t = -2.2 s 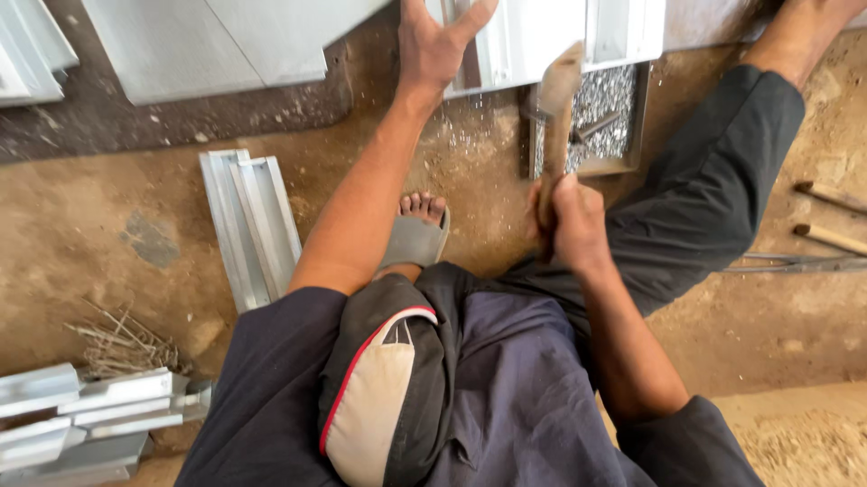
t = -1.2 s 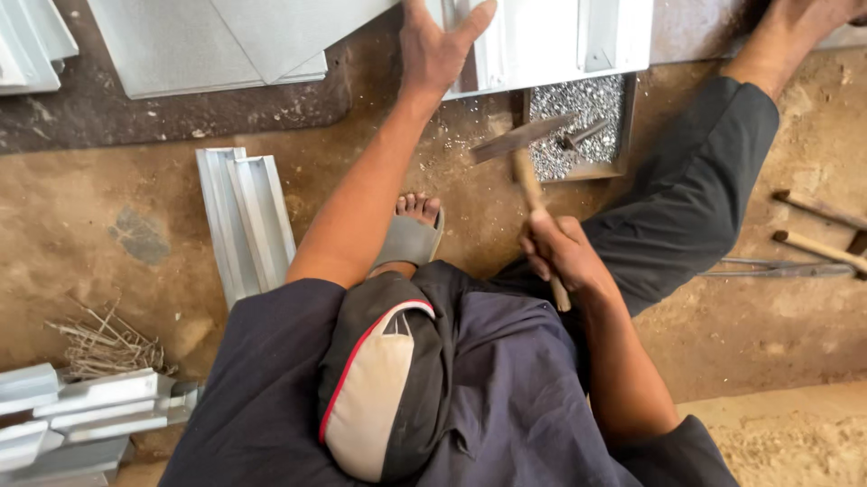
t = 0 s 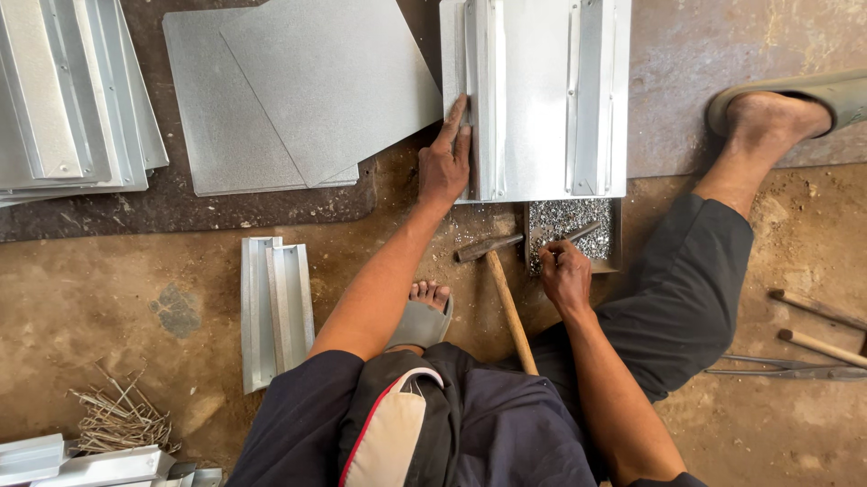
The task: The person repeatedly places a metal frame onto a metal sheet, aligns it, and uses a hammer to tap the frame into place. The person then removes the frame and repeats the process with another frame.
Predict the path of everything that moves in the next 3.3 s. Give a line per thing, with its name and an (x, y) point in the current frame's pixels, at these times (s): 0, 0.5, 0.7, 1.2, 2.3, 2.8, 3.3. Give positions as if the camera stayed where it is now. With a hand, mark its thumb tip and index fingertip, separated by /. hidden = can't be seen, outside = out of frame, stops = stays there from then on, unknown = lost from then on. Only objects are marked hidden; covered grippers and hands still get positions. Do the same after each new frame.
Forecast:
wooden-handled hammer: (504, 291) (504, 291) (504, 291) (504, 291) (504, 291) (504, 291) (507, 311)
metal sheet with two attached channel frames: (535, 92) (530, 112) (536, 117) (545, 159) (533, 164) (545, 169) (549, 161)
left hand: (466, 123)/(461, 89) (467, 129)/(449, 123) (469, 132)/(457, 137) (471, 131)/(454, 149) (475, 134)/(464, 143) stops
right hand: (543, 248)/(546, 251) (530, 241)/(527, 236) (512, 239)/(511, 233) (489, 231)/(491, 225) (531, 207)/(527, 207) (526, 210)/(524, 215) (503, 330)/(510, 333)

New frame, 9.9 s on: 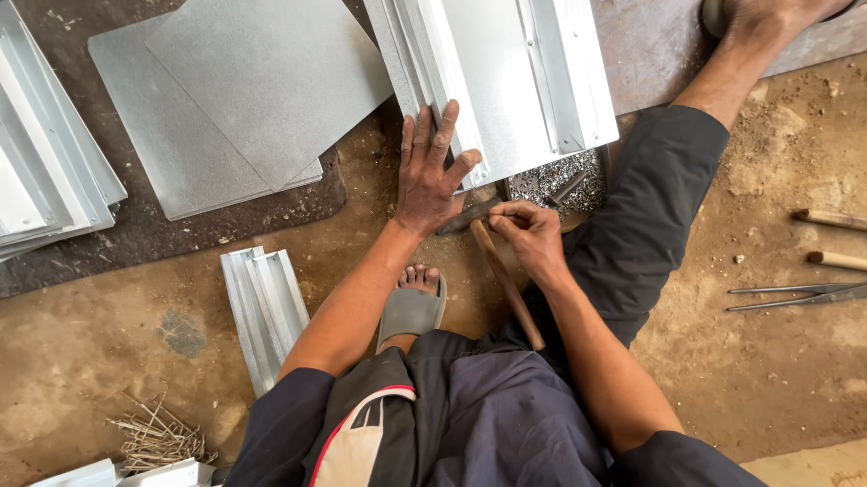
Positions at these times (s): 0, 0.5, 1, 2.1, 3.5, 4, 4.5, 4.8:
wooden-handled hammer: (499, 268) (499, 268) (531, 288) (501, 135) (513, 128) (579, 155) (693, 225) (507, 162)
metal sheet with two attached channel frames: (490, 68) (552, 49) (496, 86) (497, 86) (503, 86) stops
left hand: (483, 169)/(475, 156) (475, 139)/(459, 86) (485, 178)/(477, 174) (441, 66)/(379, 47) (445, 63)/(397, 46) (450, 59)/(406, 45) (443, 66)/(390, 46) (448, 61)/(394, 38)
right hand: (496, 217)/(495, 211) (489, 136)/(491, 123) (534, 333)/(558, 330) (506, 167)/(523, 203) (523, 165)/(536, 196) (577, 193)/(564, 231) (569, 276)/(548, 269) (513, 201)/(526, 230)

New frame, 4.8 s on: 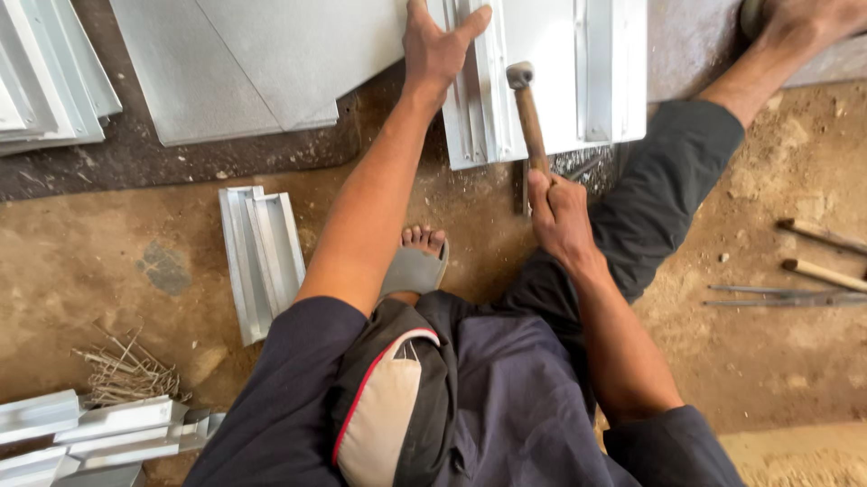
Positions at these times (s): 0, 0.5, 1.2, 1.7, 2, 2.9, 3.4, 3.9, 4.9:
wooden-handled hammer: (532, 133) (491, 248) (491, 248) (491, 248) (491, 248) (491, 248) (491, 248) (491, 248) (540, 190)
metal sheet with two attached channel frames: (542, 54) (535, 88) (527, 78) (483, 67) (490, 55) (483, 42) (495, 64) (482, 70) (485, 83)
left hand: (488, 17)/outside (470, 83)/(474, 37) (504, 115)/(509, 80) (507, 116)/(504, 81) (459, 125)/(486, 120) (459, 126)/(469, 127) (448, 111)/(474, 120) (455, 125)/(473, 133) (452, 130)/(471, 132)
right hand: (533, 173)/(539, 205) (503, 240)/(518, 247) (537, 212)/(538, 212) (534, 196)/(539, 204) (545, 186)/(546, 185) (496, 164)/(498, 159) (497, 129)/(491, 131) (471, 266)/(500, 255) (541, 216)/(534, 221)

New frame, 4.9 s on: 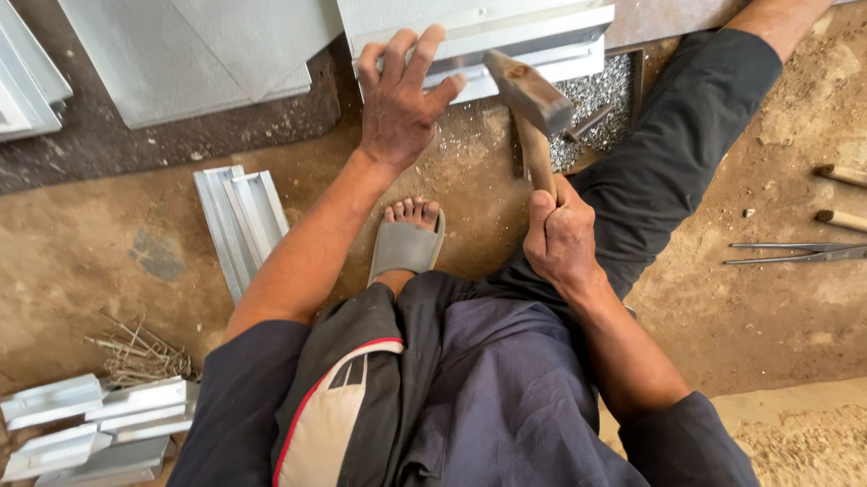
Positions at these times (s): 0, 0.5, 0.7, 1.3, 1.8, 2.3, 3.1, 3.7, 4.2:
wooden-handled hammer: (536, 149) (526, 126) (527, 134) (563, 149) (547, 112) (534, 131) (531, 120) (500, 199) (497, 207)
metal sheet with two attached channel frames: (471, 22) (469, 12) (472, 22) (474, 21) outside (475, 14) (475, 16) (471, 24) (407, 14)
left hand: (437, 83)/(458, 83) (447, 83)/(459, 83) (443, 79)/(456, 81) (439, 86)/(453, 83) (439, 78)/(459, 78) (445, 82)/(455, 84) (449, 75)/(459, 77) (458, 78)/(478, 25) (464, 57)/(473, 0)
right hand: (539, 178)/(533, 184) (523, 172)/(531, 199) (534, 175)/(537, 189) (541, 171)/(535, 174) (544, 154)/(550, 174) (540, 177)/(540, 198) (537, 163)/(541, 184) (497, 214)/(511, 234) (538, 157)/(537, 167)

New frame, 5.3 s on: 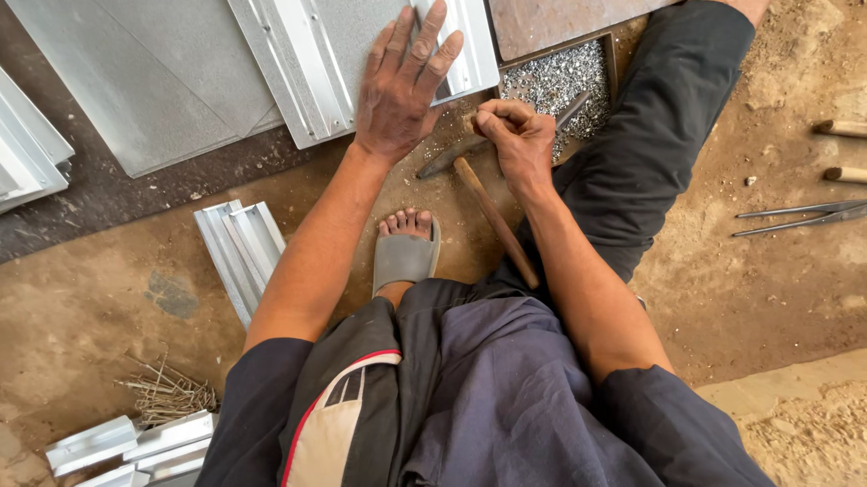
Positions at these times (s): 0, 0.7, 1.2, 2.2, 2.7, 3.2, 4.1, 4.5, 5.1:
wooden-handled hammer: (488, 207) (488, 207) (488, 207) (532, 126) (537, 136) (538, 124) (612, 171) (504, 196) (491, 213)
metal sheet with two attached channel frames: (359, 34) (357, 35) (359, 36) (365, 48) (371, 59) (366, 40) (372, 59) (363, 41) (369, 48)
left hand: (453, 93)/(461, 36) (455, 101)/(458, 22) (459, 101)/(460, 40) (464, 97)/(459, 34) (465, 95)/(458, 34) (462, 96)/(459, 34) (465, 99)/(460, 37) (457, 98)/(458, 32) (394, 85)/(428, 47)
right hand: (481, 114)/(480, 109) (480, 87)/(477, 80) (497, 85)/(492, 72) (539, 164)/(537, 188) (540, 167)/(536, 185) (540, 177)/(532, 202) (554, 197)/(545, 192) (491, 226)/(514, 252) (522, 147)/(524, 154)

